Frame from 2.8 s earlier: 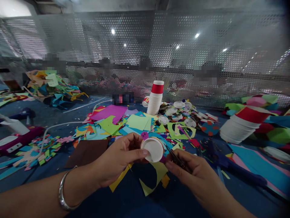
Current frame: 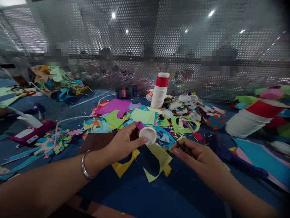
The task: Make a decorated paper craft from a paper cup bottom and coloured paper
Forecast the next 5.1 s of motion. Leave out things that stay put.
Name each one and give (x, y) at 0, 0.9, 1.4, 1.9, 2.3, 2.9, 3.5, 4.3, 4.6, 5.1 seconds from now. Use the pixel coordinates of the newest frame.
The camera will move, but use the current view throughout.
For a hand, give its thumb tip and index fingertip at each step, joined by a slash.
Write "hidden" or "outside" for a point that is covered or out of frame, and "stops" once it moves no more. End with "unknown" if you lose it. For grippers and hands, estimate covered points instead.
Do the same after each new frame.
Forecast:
white paper cup bottom with coloured paper decoration: (148, 135) (147, 148) (144, 158) (140, 160) (140, 160) (140, 160) (140, 160) (161, 167) (165, 184) (166, 186)
small dark scissors: (183, 148) (175, 157) (183, 152) (184, 149) (185, 149) (191, 147) (192, 169) hidden hidden hidden
pale green paper scrap with round cut-out: (160, 157) (160, 157) (160, 157) (160, 157) (162, 157) (152, 117) (141, 116) stops
left hand: (150, 139)/(146, 135) (148, 144)/(142, 124) (150, 151)/(148, 136) (147, 142)/(147, 140) (155, 148)/(157, 144) (144, 120)/(143, 116) (142, 145)/(134, 145) (163, 157)/(154, 162) (174, 179)/(160, 183) (166, 166)/(165, 178)
right hand: (172, 148)/(172, 153) (171, 159)/(174, 161) (175, 150)/(180, 155) (178, 149)/(178, 150) (179, 149)/(179, 150) (182, 146)/(183, 147) (190, 170)/(190, 166) (180, 175)/(174, 167) (171, 176)/(167, 174) (171, 167)/(173, 174)

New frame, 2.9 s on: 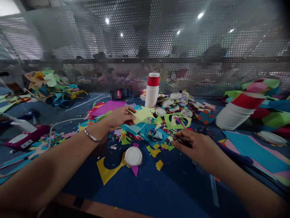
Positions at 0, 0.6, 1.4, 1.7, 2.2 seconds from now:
white paper cup bottom with coloured paper decoration: (133, 156) (133, 156) (151, 160) (155, 176) (156, 178)
small dark scissors: (180, 140) (182, 161) hidden hidden hidden
pale green paper scrap with round cut-out: (143, 114) (133, 114) stops
left hand: (136, 118)/(136, 114) (134, 141)/(126, 143) (150, 149)/(143, 156) (158, 168)/(149, 174) (153, 158)/(153, 169)
right hand: (172, 141)/(174, 141) (180, 162)/(181, 159) (168, 166)/(163, 159) (157, 166)/(156, 166) (158, 159)/(162, 166)

